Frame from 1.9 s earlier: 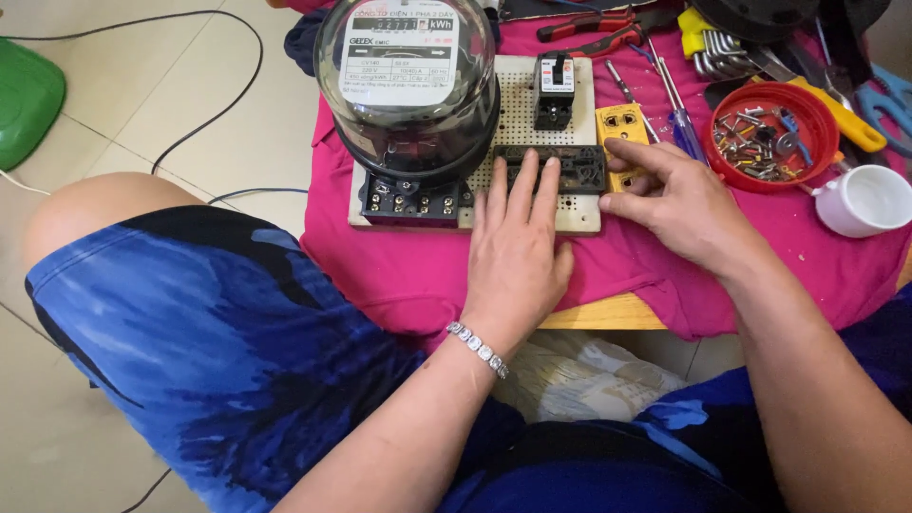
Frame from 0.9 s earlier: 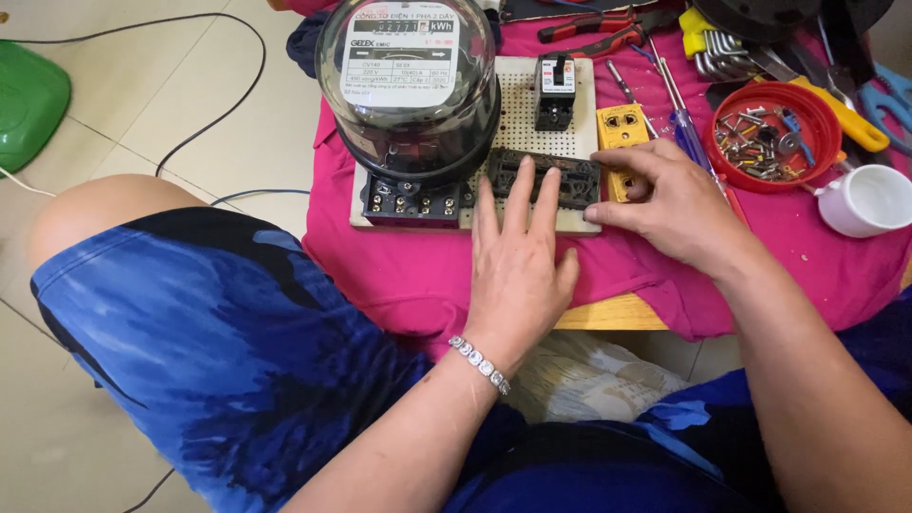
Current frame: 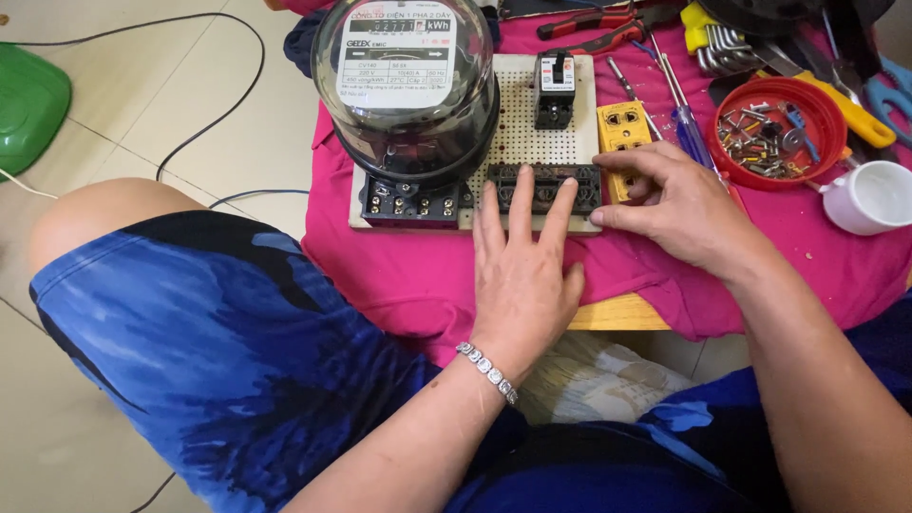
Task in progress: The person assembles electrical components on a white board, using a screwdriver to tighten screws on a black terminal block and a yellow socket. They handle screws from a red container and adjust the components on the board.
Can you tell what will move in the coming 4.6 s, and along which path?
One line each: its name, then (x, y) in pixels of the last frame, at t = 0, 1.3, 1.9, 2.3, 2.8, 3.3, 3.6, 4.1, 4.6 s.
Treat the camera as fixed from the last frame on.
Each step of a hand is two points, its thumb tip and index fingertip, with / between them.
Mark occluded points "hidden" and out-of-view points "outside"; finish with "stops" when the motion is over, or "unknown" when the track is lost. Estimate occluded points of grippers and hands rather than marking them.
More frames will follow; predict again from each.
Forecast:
right hand: (599, 220)/(600, 168) (604, 216)/(602, 165) (600, 218)/(601, 167) (605, 216)/(605, 165) (601, 216)/(603, 165) (604, 215)/(605, 166) (605, 216)/(606, 157) (604, 219)/(604, 151) (602, 220)/(637, 103)

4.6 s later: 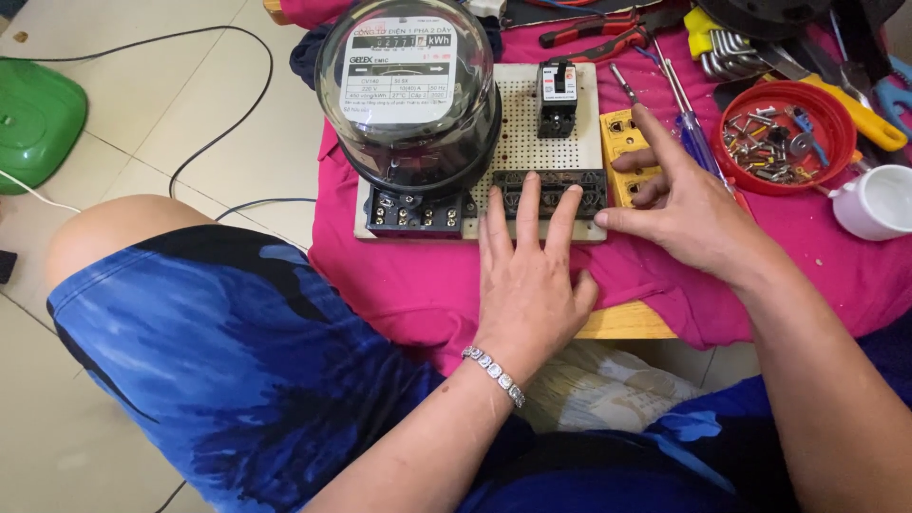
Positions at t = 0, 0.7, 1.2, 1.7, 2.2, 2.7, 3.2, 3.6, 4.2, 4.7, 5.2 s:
right hand: (605, 225)/(639, 108) (605, 228)/(601, 165) (606, 221)/(604, 168) (740, 162)/(732, 152) (824, 153)/(794, 135) (763, 129)/(770, 118) (825, 136)/(789, 125) (816, 136)/(797, 119) (763, 129)/(766, 117) (843, 92)/(841, 81) (638, 166)/(629, 154)

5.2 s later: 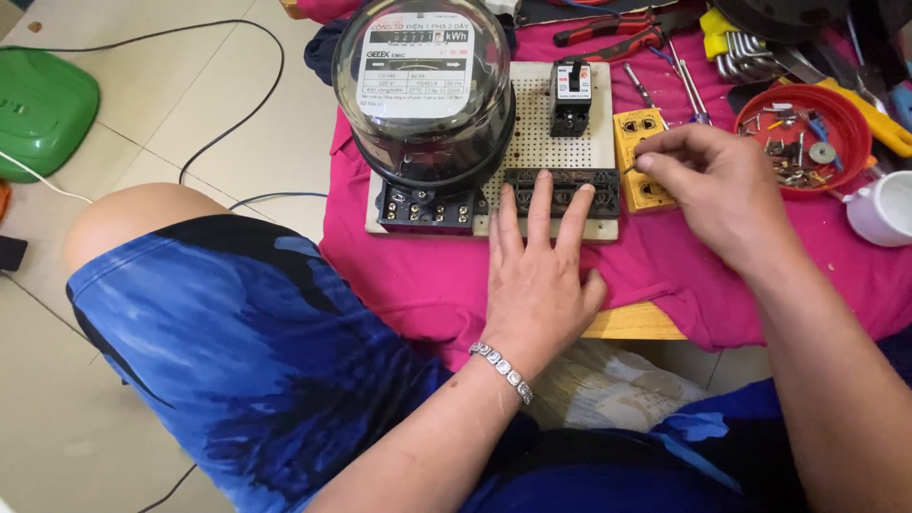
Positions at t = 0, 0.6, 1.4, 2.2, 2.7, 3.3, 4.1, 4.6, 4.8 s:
small dark screw: (628, 170) (609, 167) (610, 169) (611, 170) (610, 171) (607, 171) (609, 170) (611, 181) (611, 181)
right hand: (649, 164)/(641, 152) (625, 176)/(618, 157) (627, 180)/(620, 163) (631, 177)/(620, 159) (628, 175)/(616, 160) (626, 177)/(621, 161) (625, 177)/(613, 156) (648, 166)/(638, 135) (693, 156)/(706, 153)

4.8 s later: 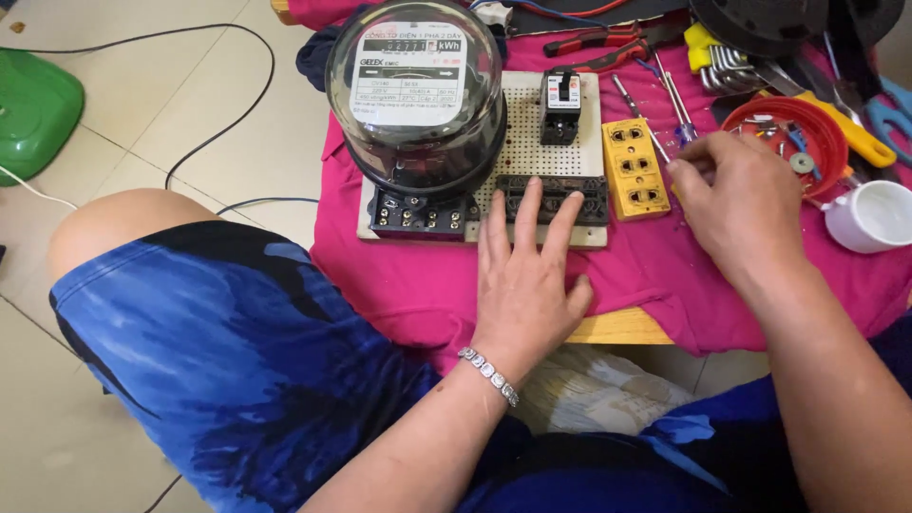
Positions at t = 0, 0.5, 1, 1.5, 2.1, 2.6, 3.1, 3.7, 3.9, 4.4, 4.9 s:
yellow and red screwdriver: (660, 150) (689, 201) (721, 194) (865, 43) (901, 8) (808, 28) outside outside outside outside (728, 9)
right hand: (678, 169)/(690, 166) (679, 221)/(704, 181) (744, 153)/(699, 122) (780, 66)/(760, 66) (840, 12)/(799, 11) (762, 55)/(719, 86) (656, 103)/(680, 67) (636, 106)/(649, 92) (630, 109)/(643, 94) (627, 136)/(627, 101) (627, 135)/(642, 116)

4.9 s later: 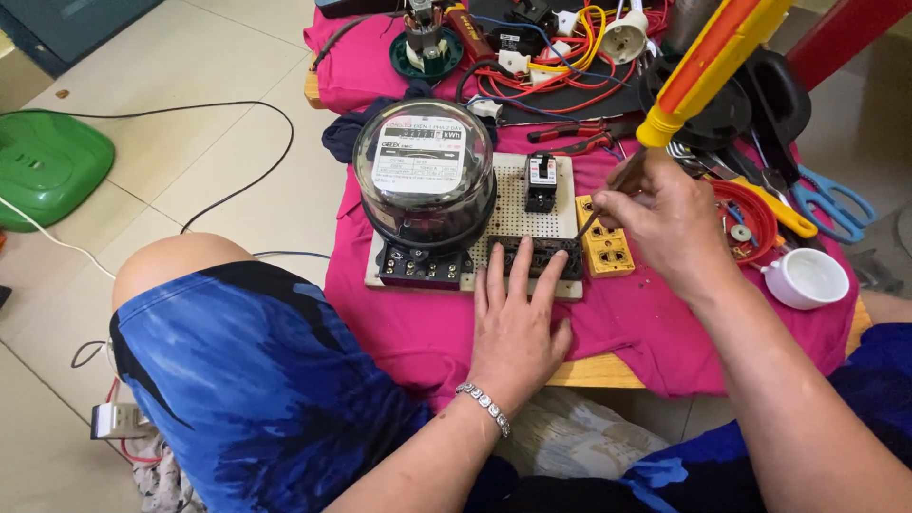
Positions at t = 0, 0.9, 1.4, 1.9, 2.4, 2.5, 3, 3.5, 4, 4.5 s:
yellow and red screwdriver: (674, 108) (704, 126) (675, 115) (675, 117) (677, 115) (681, 109) (677, 109) (672, 110) (672, 109) (661, 106)
left hand: (563, 324)/(562, 254) (563, 325)/(562, 256) (591, 262)/(586, 219) (590, 264)/(578, 239) (587, 266)/(575, 243) (588, 264)/(579, 236) (585, 247)/(573, 239) stops
right hand: (601, 196)/(613, 182) (604, 211)/(613, 204) (602, 203)/(615, 197) (604, 202)/(614, 197) (601, 200)/(611, 197) (603, 195)/(614, 189) (602, 197)/(614, 189) (606, 202)/(595, 177) (601, 201)/(600, 178) (597, 202)/(586, 168)

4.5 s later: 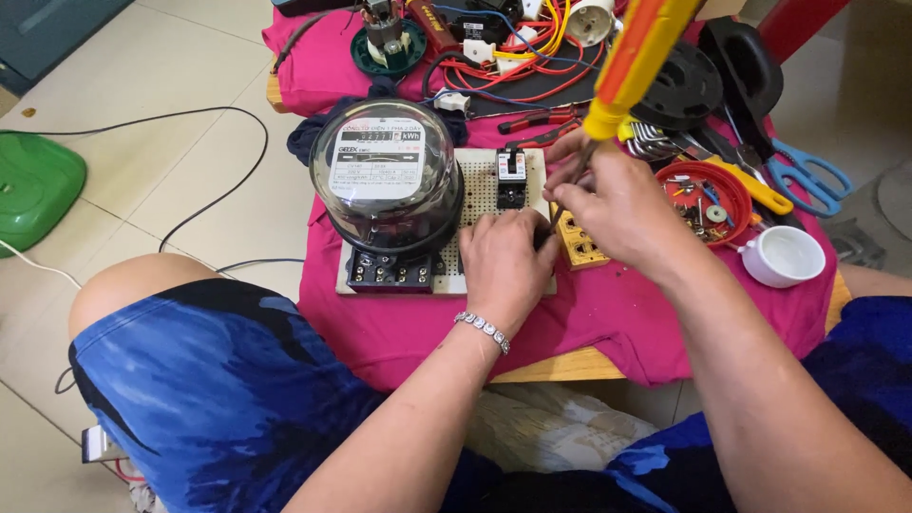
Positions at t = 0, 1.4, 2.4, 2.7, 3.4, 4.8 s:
yellow and red screwdriver: (617, 94) (601, 182) stops
left hand: (553, 244)/(546, 235) (560, 209)/(568, 200) (618, 244)/(620, 232) (646, 255)/(649, 245) (675, 236)/(681, 227) (625, 268)/(634, 249)
right hand: (560, 197)/(547, 162) (586, 219)/(584, 218) (706, 229)/(701, 224) (729, 218)/(702, 220) (740, 213)/(716, 205) (683, 195)/(674, 183)

